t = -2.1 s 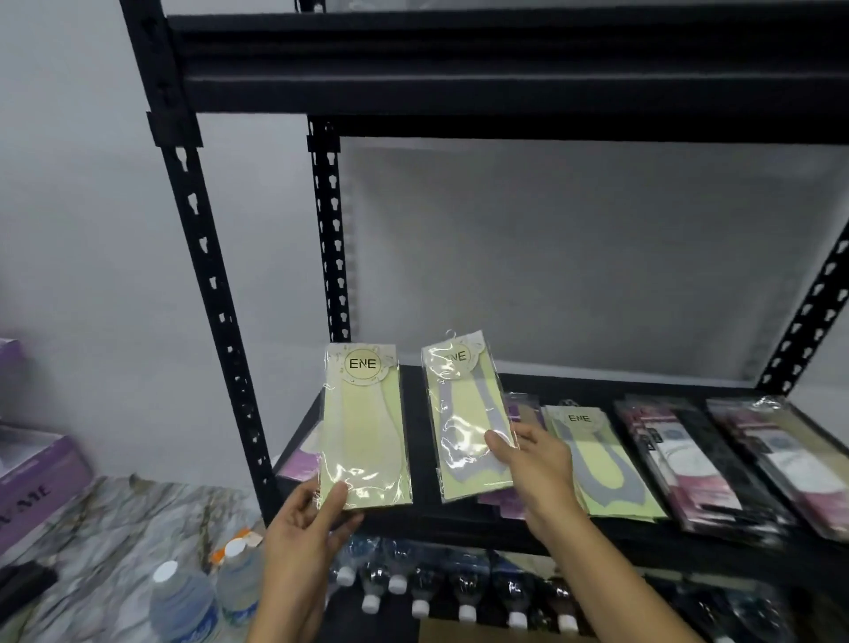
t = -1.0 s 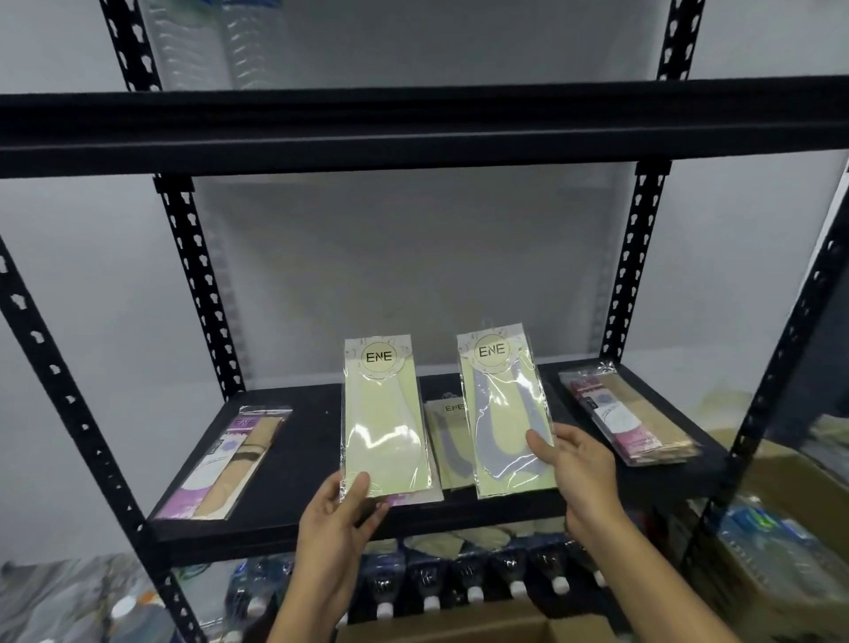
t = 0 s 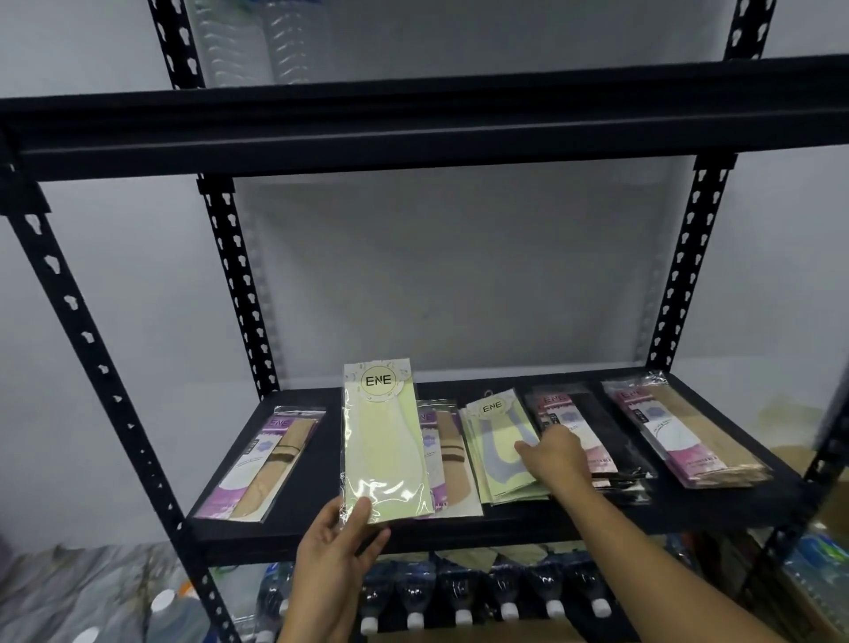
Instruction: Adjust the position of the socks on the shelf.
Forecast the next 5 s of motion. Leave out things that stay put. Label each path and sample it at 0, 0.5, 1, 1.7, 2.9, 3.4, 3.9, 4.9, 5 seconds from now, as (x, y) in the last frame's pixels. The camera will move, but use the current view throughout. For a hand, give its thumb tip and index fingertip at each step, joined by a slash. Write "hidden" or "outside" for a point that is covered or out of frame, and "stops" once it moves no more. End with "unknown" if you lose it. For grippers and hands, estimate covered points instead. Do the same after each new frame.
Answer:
green pack of white socks: (385, 441) (411, 433) (474, 427) (502, 425) (494, 448) stops
purple pack of beige socks: (263, 464) (263, 464) (263, 464) (263, 464) (271, 452) (281, 462) (318, 455) (407, 432) (413, 441)
left hand: (368, 508)/(364, 494) (388, 500)/(387, 489) (442, 499)/(432, 480) (336, 507)/(335, 489) (266, 479)/(227, 468) (277, 493)/(248, 485) (297, 478)/(289, 465) (388, 496)/(370, 465) (388, 487)/(375, 466)
right hand: (519, 441)/(538, 452) (521, 431)/(528, 430) (486, 455)/(489, 444) (524, 435)/(530, 432) (514, 449)/(519, 438) (494, 453)/(498, 444) (475, 464)/(474, 457) (450, 480)/(454, 469) (452, 473)/(458, 465)

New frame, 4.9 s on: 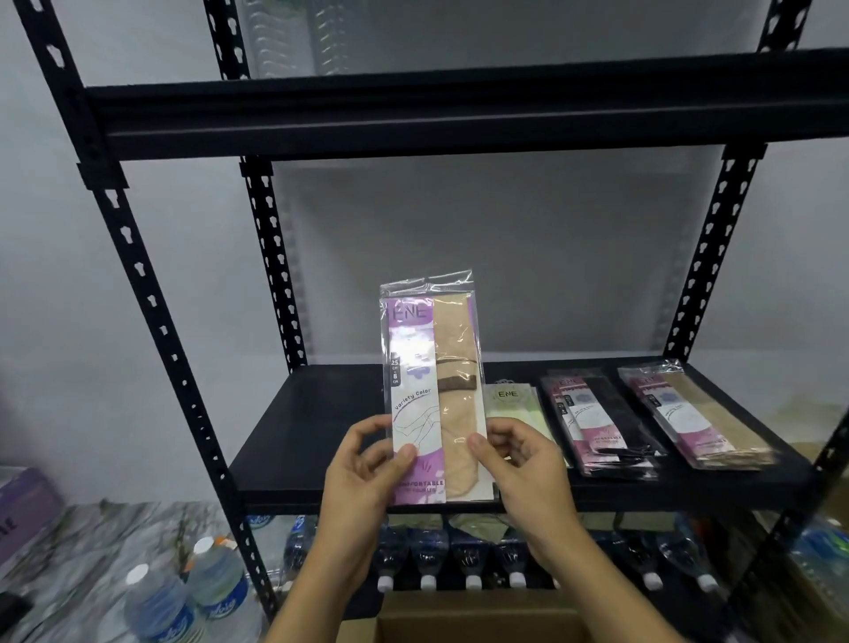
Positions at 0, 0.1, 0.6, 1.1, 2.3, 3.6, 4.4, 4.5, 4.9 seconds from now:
purple pack of beige socks: (434, 391) (437, 401) (451, 415) (450, 426) (446, 427) (446, 421) (424, 442) (424, 445) (419, 447)
stack of purple sock packs: (451, 429) (451, 429) (451, 429) (450, 432) (446, 430) (446, 424) (423, 444) (424, 447) (418, 449)
left hand: (414, 448)/(398, 423) (413, 443)/(402, 425) (427, 430)/(420, 425) (429, 438)/(420, 437) (443, 480)/(422, 434) (430, 452)/(427, 448) (411, 476)/(404, 462) (410, 479)/(398, 463) (397, 487)/(388, 471)
right hand: (470, 439)/(474, 429) (472, 434)/(478, 427) (471, 430)/(479, 440) (473, 432)/(484, 428) (481, 482)/(473, 456) (472, 458)/(478, 446) (448, 472)/(460, 461) (451, 477)/(464, 466) (449, 492)/(457, 476)

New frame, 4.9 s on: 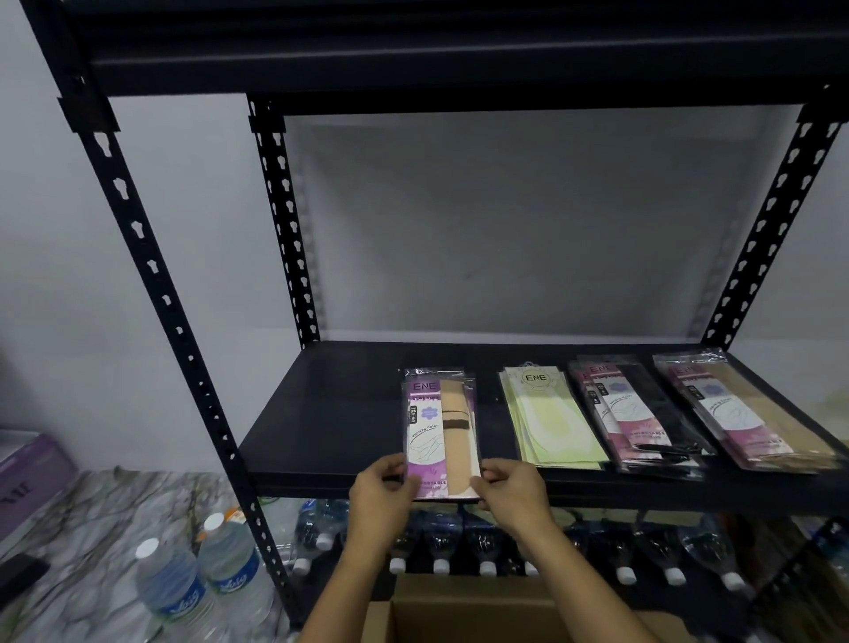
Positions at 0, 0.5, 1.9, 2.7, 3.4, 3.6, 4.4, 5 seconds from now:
green pack of white socks: (552, 416) (552, 416) (552, 416) (548, 412) (545, 414) (546, 415) (481, 415) (479, 396)
purple pack of beige socks: (440, 434) (404, 397) (376, 395) stops
stack of purple sock packs: (440, 436) (405, 400) (378, 397) stops
stack of green sock packs: (550, 420) (550, 420) (550, 420) (546, 417) (544, 418) (545, 418) (481, 419) (477, 399)
left hand: (417, 476)/(407, 459) (377, 425)/(370, 412) (440, 407)/(430, 387) (538, 431)/(528, 430) (528, 433)/(529, 426) (528, 433)/(528, 426) (463, 433)/(459, 420) (449, 413)/(461, 400)
right hand: (473, 484)/(481, 466) (424, 429)/(427, 427) (475, 410)/(487, 398) (560, 426)/(583, 430) (550, 429)/(580, 434) (549, 428)/(580, 433) (500, 439)/(505, 435) (492, 417)/(496, 406)

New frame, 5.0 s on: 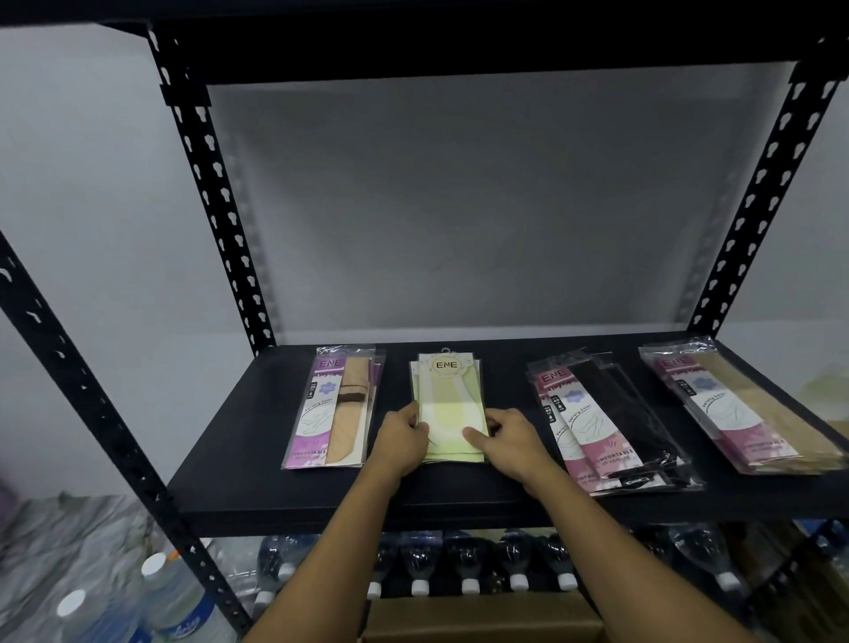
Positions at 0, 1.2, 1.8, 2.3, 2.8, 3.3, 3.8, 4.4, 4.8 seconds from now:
stack of pink packs of black socks: (608, 422) (608, 422) (604, 421) (623, 417) (624, 414) (574, 408) (547, 398) stops
left hand: (417, 426)/(431, 409) (430, 415)/(411, 401) (609, 439)/(585, 439) (619, 433)/(607, 421) (613, 434)/(614, 428) (563, 424)/(565, 417) (537, 409)/(543, 403) (649, 395)/(612, 362) (748, 429)/(688, 395)
right hand: (465, 428)/(470, 415) (478, 414)/(490, 405) (633, 427)/(649, 443) (662, 434)/(651, 436) (658, 426)/(664, 438) (607, 425)/(600, 432) (579, 406)/(577, 414) (661, 396)/(677, 386) (777, 419)/(801, 404)

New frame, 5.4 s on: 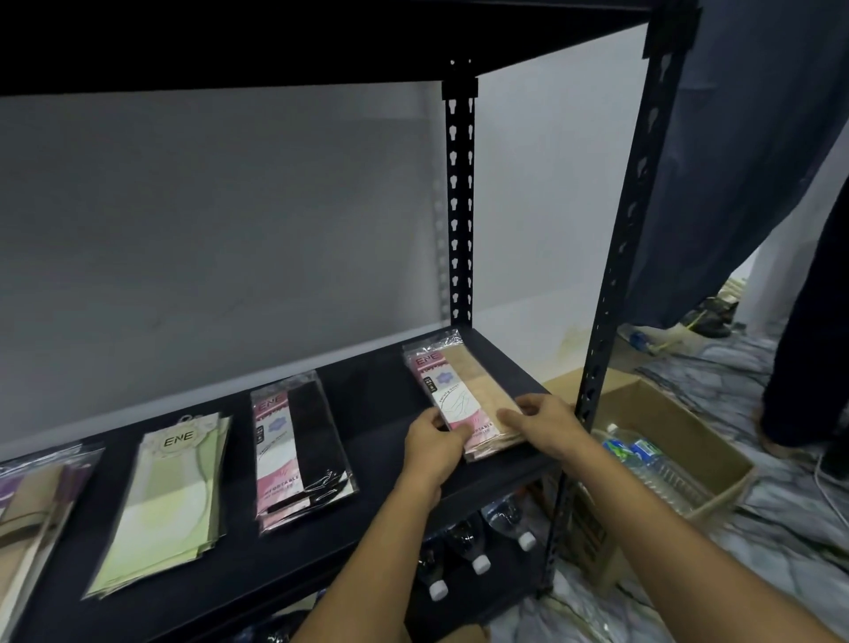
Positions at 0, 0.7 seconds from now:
stack of pink packs of beige socks: (464, 394) (404, 403)
left hand: (470, 427)/(461, 410) (407, 428)/(402, 415)
right hand: (498, 412)/(512, 403) (437, 412)/(457, 404)

